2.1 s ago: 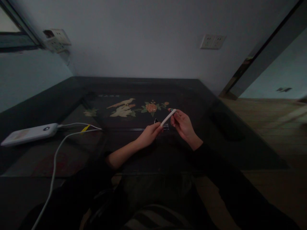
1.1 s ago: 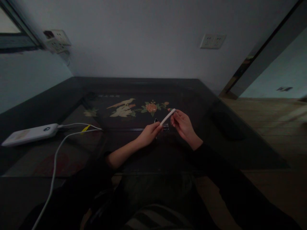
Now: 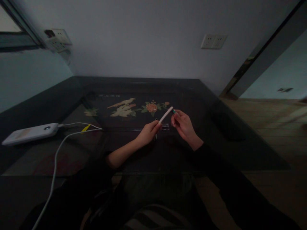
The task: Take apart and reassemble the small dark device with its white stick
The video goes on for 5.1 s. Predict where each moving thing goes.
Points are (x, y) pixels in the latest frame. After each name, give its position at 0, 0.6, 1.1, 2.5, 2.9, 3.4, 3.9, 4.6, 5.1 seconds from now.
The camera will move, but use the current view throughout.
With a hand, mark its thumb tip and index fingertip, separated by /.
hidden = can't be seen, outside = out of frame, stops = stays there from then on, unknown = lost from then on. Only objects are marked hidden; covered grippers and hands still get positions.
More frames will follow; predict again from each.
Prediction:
white stick: (166, 114) (169, 117) (165, 114) (168, 117) (165, 115) (166, 116) (163, 113) (154, 110) (157, 114)
small dark device: (175, 112) (175, 113) (174, 112) (174, 114) (174, 113) (174, 113) (175, 112) (164, 117) (162, 121)
left hand: (161, 124)/(159, 130) (163, 127)/(161, 133) (160, 123)/(158, 130) (163, 126)/(161, 132) (160, 124)/(159, 130) (162, 125)/(159, 131) (162, 123)/(159, 129) (156, 119)/(158, 118) (162, 125)/(160, 121)
right hand: (174, 113)/(171, 113) (174, 112)/(170, 112) (175, 113)/(171, 113) (174, 113)/(170, 112) (174, 113)/(171, 113) (174, 113)/(171, 113) (174, 113)/(170, 111) (166, 119)/(162, 118) (164, 121)/(160, 125)

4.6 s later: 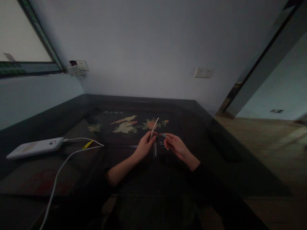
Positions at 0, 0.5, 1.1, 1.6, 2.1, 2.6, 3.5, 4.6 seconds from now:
white stick: (154, 128) (157, 132) (156, 133) (155, 133) (154, 134) (154, 138) (157, 140) (155, 138)
left hand: (156, 137)/(158, 136) (161, 143)/(160, 139) stops
right hand: (165, 137)/(161, 136) (163, 140)/(159, 142) (164, 140)/(160, 145) (162, 140)/(163, 143) (161, 141)/(160, 145) (160, 141)/(161, 145) (162, 140)/(163, 143) (163, 139)/(162, 142)

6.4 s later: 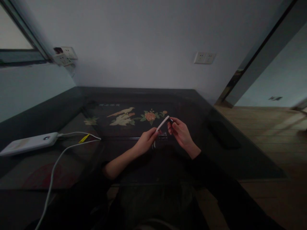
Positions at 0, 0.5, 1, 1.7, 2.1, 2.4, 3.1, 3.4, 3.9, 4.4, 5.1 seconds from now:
white stick: (163, 123) (162, 124) (166, 127) (165, 126) (163, 125) (162, 124) (164, 125) (163, 124) (167, 128) (163, 124) (167, 127)

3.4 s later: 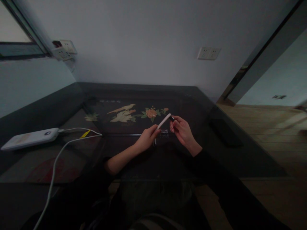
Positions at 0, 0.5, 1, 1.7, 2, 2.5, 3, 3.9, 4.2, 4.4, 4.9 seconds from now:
white stick: (164, 121) (168, 125) (164, 121) (168, 124) (164, 121) (169, 125) (164, 121) (164, 121) (165, 123) (168, 126) (164, 121)

